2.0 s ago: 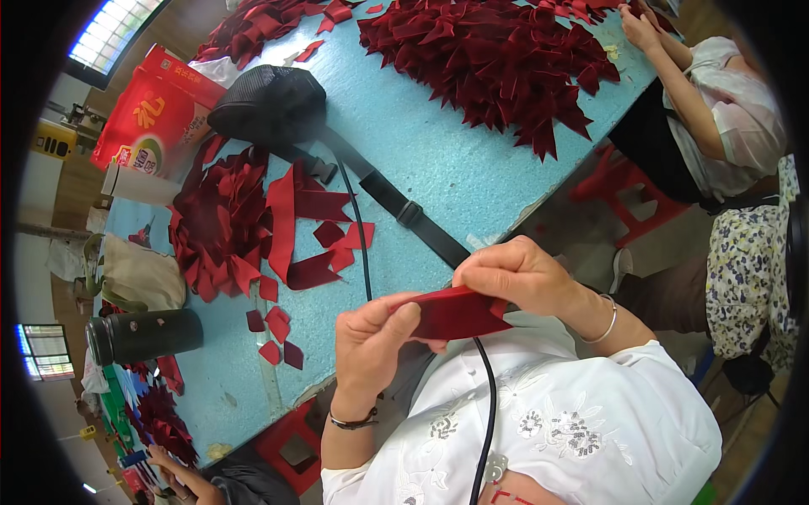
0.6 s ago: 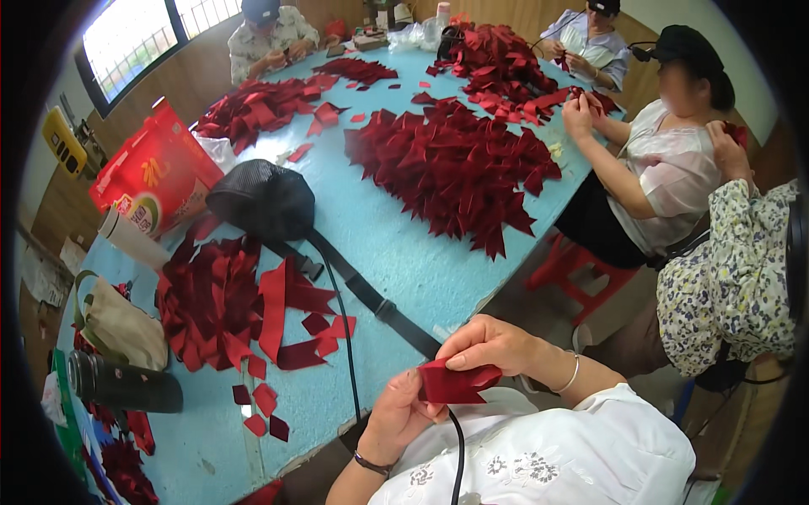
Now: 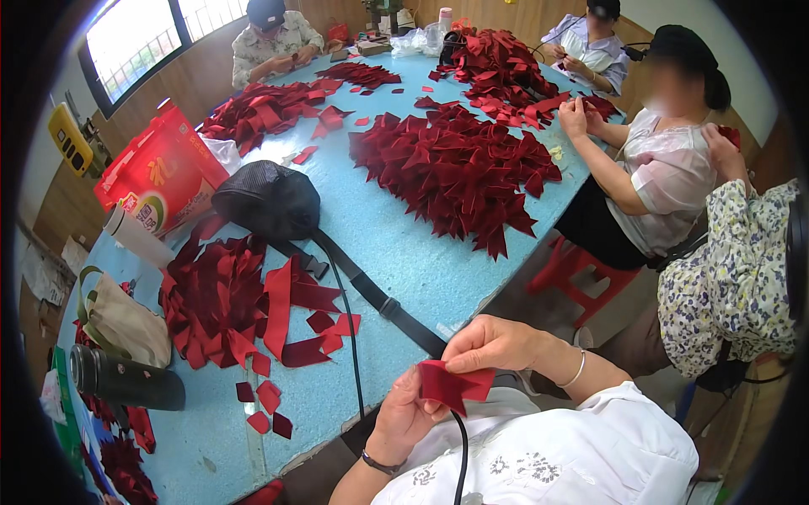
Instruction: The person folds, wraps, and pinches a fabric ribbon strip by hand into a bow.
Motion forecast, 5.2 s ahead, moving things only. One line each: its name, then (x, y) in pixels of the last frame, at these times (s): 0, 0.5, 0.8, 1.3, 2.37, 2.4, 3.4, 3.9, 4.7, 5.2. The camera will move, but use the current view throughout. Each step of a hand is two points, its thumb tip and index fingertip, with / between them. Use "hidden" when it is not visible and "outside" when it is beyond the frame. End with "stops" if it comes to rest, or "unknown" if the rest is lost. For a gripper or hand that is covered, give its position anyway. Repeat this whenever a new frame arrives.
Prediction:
red velvet ribbon strip: (450, 384) (442, 375) (453, 382) (448, 353) (429, 353) (428, 355) (427, 367) (422, 369) (433, 360) (442, 355)
left hand: (405, 369)/(434, 371) (426, 361)/(447, 365) (426, 360)/(444, 358) (431, 343)/(451, 345) (432, 353)/(452, 354) (432, 352)/(453, 353) (422, 349)/(454, 348) (424, 357)/(441, 351) (408, 344)/(431, 346) (421, 351)/(434, 343)
right hand: (451, 364)/(446, 375) (445, 370)/(457, 373) (450, 358)/(441, 369) (466, 346)/(455, 347) (443, 353)/(449, 347) (442, 353)/(449, 346) (452, 352)/(448, 343) (452, 364)/(459, 361) (451, 374)/(446, 366) (456, 366)/(455, 334)

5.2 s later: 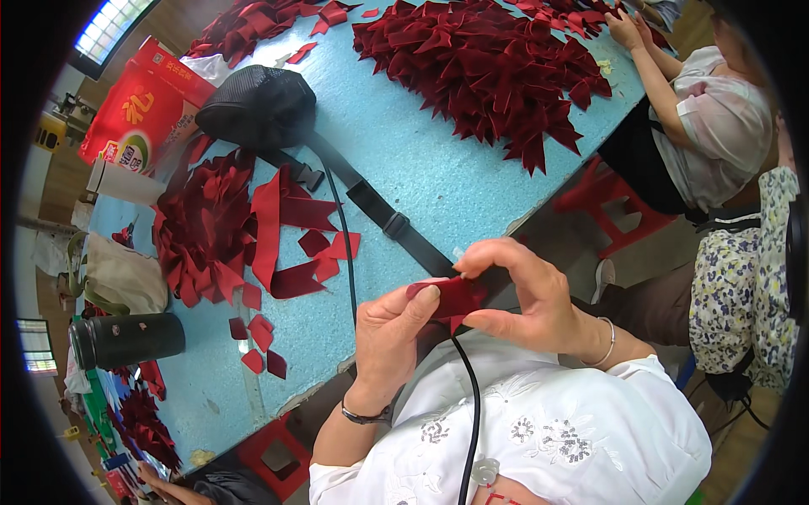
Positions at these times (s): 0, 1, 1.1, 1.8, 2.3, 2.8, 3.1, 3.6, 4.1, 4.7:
red velvet ribbon strip: (453, 300) (436, 321) (442, 320) (441, 301) (440, 314) (434, 322) (433, 325) (444, 312) (441, 311) (436, 295)
left hand: (427, 292)/(445, 281) (425, 303)/(429, 288) (424, 301)/(428, 287) (452, 328)/(439, 275) (445, 342)/(447, 301) (444, 351)/(452, 315) (447, 356)/(454, 317) (437, 321)/(446, 308) (422, 305)/(439, 302) (422, 307)/(425, 290)
right hand: (469, 319)/(472, 278) (455, 323)/(462, 310) (459, 321)/(465, 314) (456, 308)/(455, 301) (455, 317)/(453, 308) (450, 321)/(454, 315) (447, 324)/(453, 316) (454, 318)/(457, 313) (451, 320)/(455, 310) (468, 311)/(459, 290)

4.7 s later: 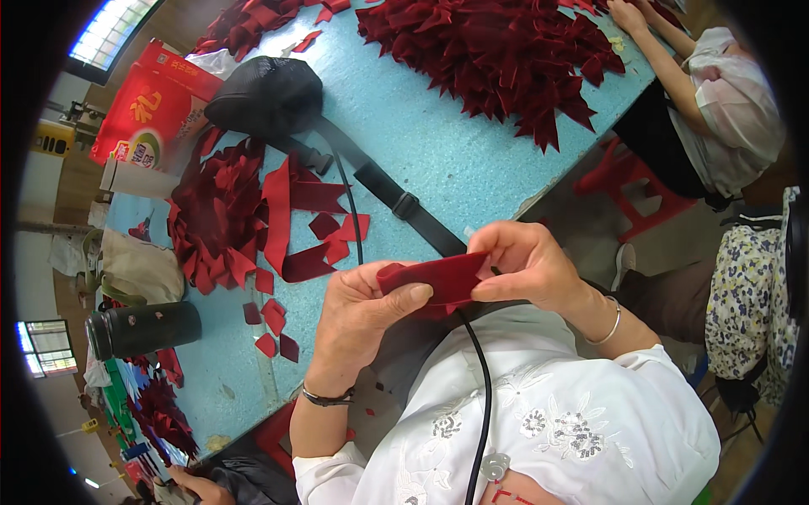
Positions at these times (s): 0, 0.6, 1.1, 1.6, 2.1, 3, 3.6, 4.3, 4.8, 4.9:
red velvet ribbon strip: (442, 279) (424, 247) (471, 312) (477, 296) (473, 290) (464, 263) (384, 260) (421, 294) (442, 302) (436, 296)
left hand: (427, 292)/(431, 274) (410, 257)/(414, 226) (472, 335)/(461, 308) (450, 340)/(461, 329) (469, 330)/(445, 289) (436, 290)/(431, 267) (365, 252)/(356, 226) (392, 300)/(348, 273) (404, 319)/(387, 312) (403, 317)/(387, 312)
right hand: (476, 297)/(467, 274) (455, 287)/(451, 277) (467, 272)/(450, 287) (493, 266)/(456, 261) (496, 257)/(477, 255) (511, 261)/(489, 230) (508, 301)/(499, 285) (443, 325)/(433, 307) (505, 295)/(482, 309) (485, 261)/(464, 293)

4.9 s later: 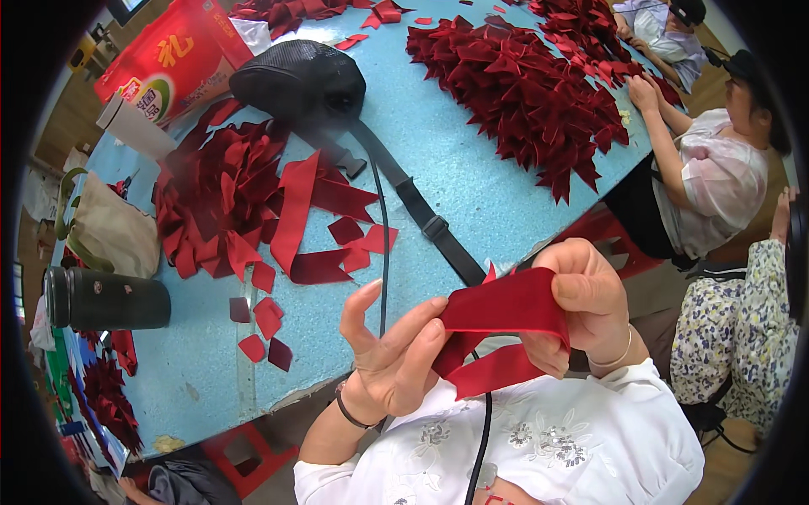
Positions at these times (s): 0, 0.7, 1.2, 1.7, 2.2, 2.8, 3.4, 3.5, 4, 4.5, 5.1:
red velvet ribbon strip: (498, 311) (495, 309) (488, 318) (482, 323) (467, 309) (451, 303) (454, 302) (454, 302) (458, 304) (452, 305) (469, 325)
left hand: (436, 333)/(440, 324) (447, 320)/(428, 297) (448, 321)/(421, 295) (426, 315)/(410, 277) (439, 296)/(400, 244) (436, 291)/(411, 245) (443, 294)/(426, 251) (444, 296)/(429, 252) (438, 305)/(422, 255) (444, 303)/(442, 278) (470, 341)/(456, 306)
right hand: (562, 281)/(539, 307) (548, 282)/(528, 309) (540, 300)/(515, 316) (536, 319)/(509, 335) (498, 323)/(479, 336) (469, 321)/(459, 339) (465, 315)/(458, 337) (465, 311)/(456, 331) (468, 311)/(456, 326) (454, 336)/(451, 335) (464, 308)/(462, 293)

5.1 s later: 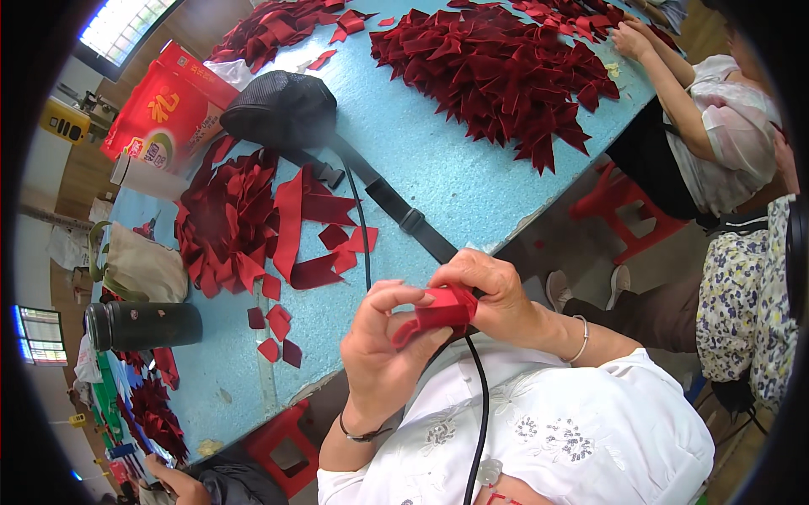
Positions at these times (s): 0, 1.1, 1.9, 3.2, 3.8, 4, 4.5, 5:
red velvet ribbon strip: (444, 311) (436, 337) (439, 317) (474, 303) (465, 285) (460, 284) (458, 297) (463, 297)
left hand: (443, 327)/(419, 293) (444, 354)/(398, 296) (438, 325)/(400, 268) (471, 363)/(448, 312) (456, 314)/(423, 271) (459, 310)/(426, 268) (448, 315)/(419, 273) (449, 311)/(446, 293)
right hand: (445, 294)/(437, 280) (467, 297)/(456, 294) (469, 327)/(461, 290) (488, 278)/(465, 264) (472, 315)/(466, 288) (470, 301)/(461, 276) (470, 300)/(461, 281) (475, 276)/(455, 267)

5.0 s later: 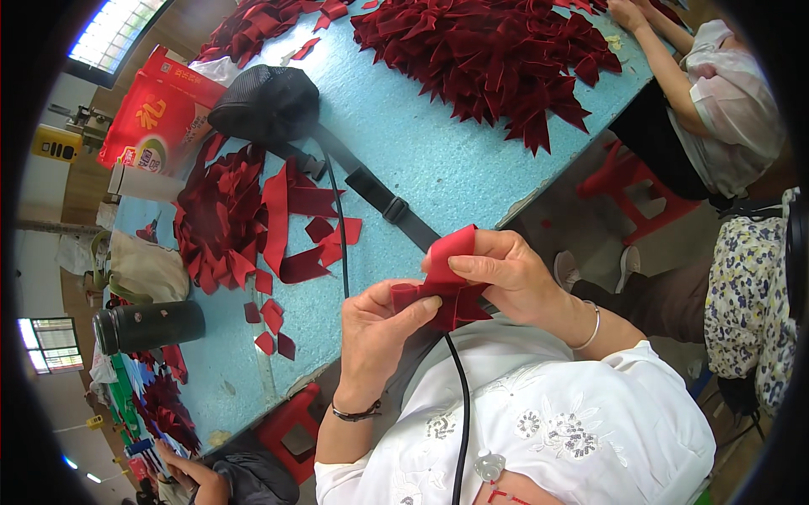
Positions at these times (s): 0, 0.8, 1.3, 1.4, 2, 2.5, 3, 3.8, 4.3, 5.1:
red velvet ribbon strip: (447, 288) (398, 273) (410, 279) (410, 280) (419, 268) (429, 258) (433, 247) (431, 245) (434, 238) (441, 225)
left hand: (433, 302)/(431, 283) (377, 269)/(382, 255) (393, 275)/(394, 263) (394, 274)/(395, 262) (411, 276)/(408, 263) (418, 269)/(415, 254) (396, 260)/(386, 245) (396, 253)/(392, 254) (397, 240)/(394, 245) (426, 243)/(418, 228)
right hand: (457, 265)/(438, 256) (454, 368)/(432, 338) (441, 280)/(440, 264) (440, 282)/(440, 261) (434, 278)/(425, 261) (441, 269)/(430, 254) (453, 240)/(441, 230) (453, 242)/(441, 228) (454, 233)/(442, 223) (462, 232)/(455, 217)

